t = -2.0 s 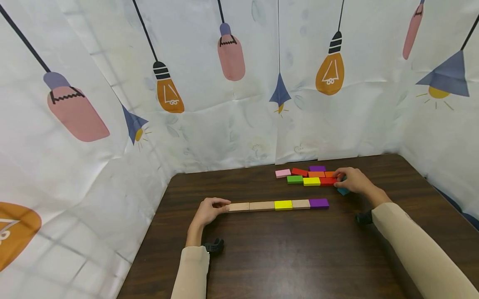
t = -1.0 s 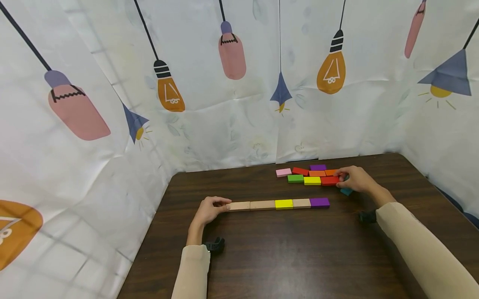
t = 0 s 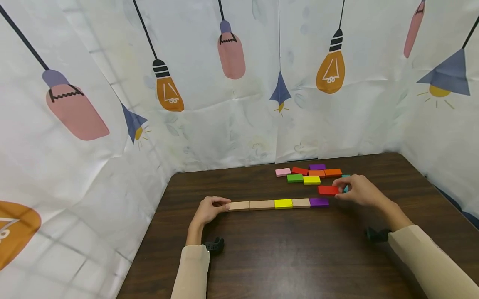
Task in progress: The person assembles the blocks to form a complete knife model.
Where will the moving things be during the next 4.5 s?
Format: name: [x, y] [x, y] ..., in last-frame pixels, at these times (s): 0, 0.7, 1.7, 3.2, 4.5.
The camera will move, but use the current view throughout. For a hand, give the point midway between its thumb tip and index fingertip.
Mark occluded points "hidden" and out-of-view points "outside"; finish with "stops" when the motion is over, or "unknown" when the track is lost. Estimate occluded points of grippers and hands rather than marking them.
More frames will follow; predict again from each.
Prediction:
red rectangular block: [328, 190] [308, 205] [285, 214] [273, 213] [267, 212]
right hand: [330, 194] [308, 209] [284, 218] [272, 216] [266, 214]

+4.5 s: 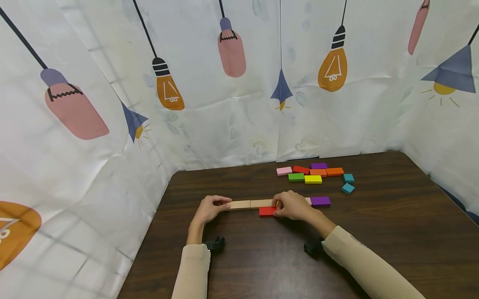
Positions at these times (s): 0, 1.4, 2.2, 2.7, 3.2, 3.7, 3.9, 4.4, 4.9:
yellow rectangular block: [313, 179] [313, 179] [313, 179] [313, 179] [313, 179] [313, 182] [312, 181] [315, 181] [313, 188]
right hand: [267, 214] [278, 202] [315, 181] [316, 179] [313, 181] [313, 183] [313, 184] [316, 183] [314, 190]

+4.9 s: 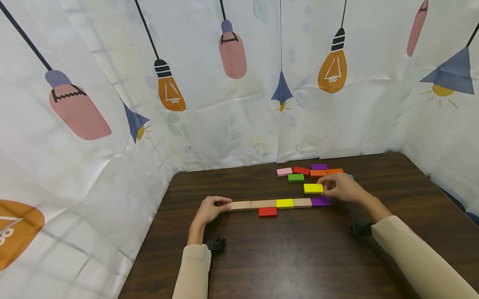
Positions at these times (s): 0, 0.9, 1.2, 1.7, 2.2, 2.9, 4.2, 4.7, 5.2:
yellow rectangular block: [313, 189] [298, 211] [293, 213] [291, 213] [290, 213] [287, 212] stops
right hand: [314, 191] [299, 214] [295, 216] [291, 216] [291, 215] [287, 213] [285, 213] [292, 200] [301, 182]

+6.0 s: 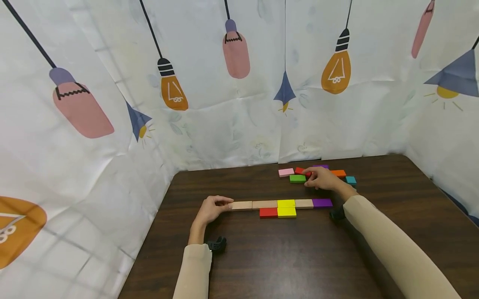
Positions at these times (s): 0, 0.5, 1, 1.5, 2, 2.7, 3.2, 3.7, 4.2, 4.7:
green rectangular block: [298, 179] [298, 180] [298, 183] [300, 185] [308, 192] [311, 210] [312, 212] [312, 214] [309, 213] [307, 212]
right hand: [298, 180] [297, 182] [298, 185] [300, 187] [308, 196] [312, 212] [313, 214] [314, 215] [311, 214] [308, 214]

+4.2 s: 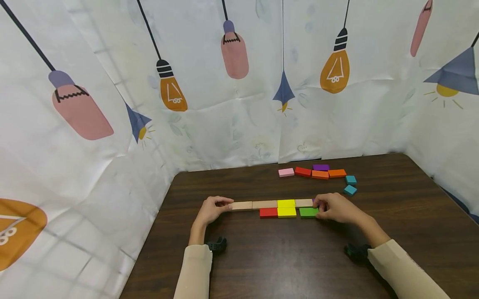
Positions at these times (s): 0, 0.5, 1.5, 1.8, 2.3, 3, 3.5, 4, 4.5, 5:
right hand: [310, 214] [308, 214] [307, 213] [307, 213] [307, 213] [323, 182] [338, 167] [336, 171] [336, 174] [336, 169]

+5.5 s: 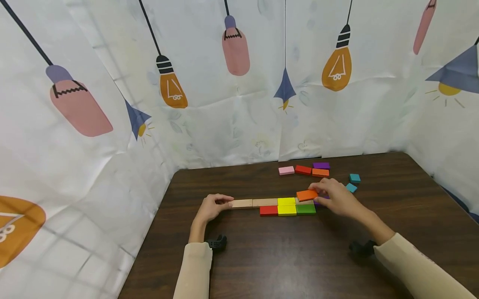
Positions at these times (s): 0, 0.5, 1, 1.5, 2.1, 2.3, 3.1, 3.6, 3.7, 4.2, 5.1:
orange rectangular block: [307, 195] [287, 216] [284, 223] [277, 222] [270, 219] stops
right hand: [306, 197] [285, 218] [281, 226] [274, 225] [268, 222] [267, 221] [277, 209] [315, 182] [321, 180] [324, 174] [321, 178]

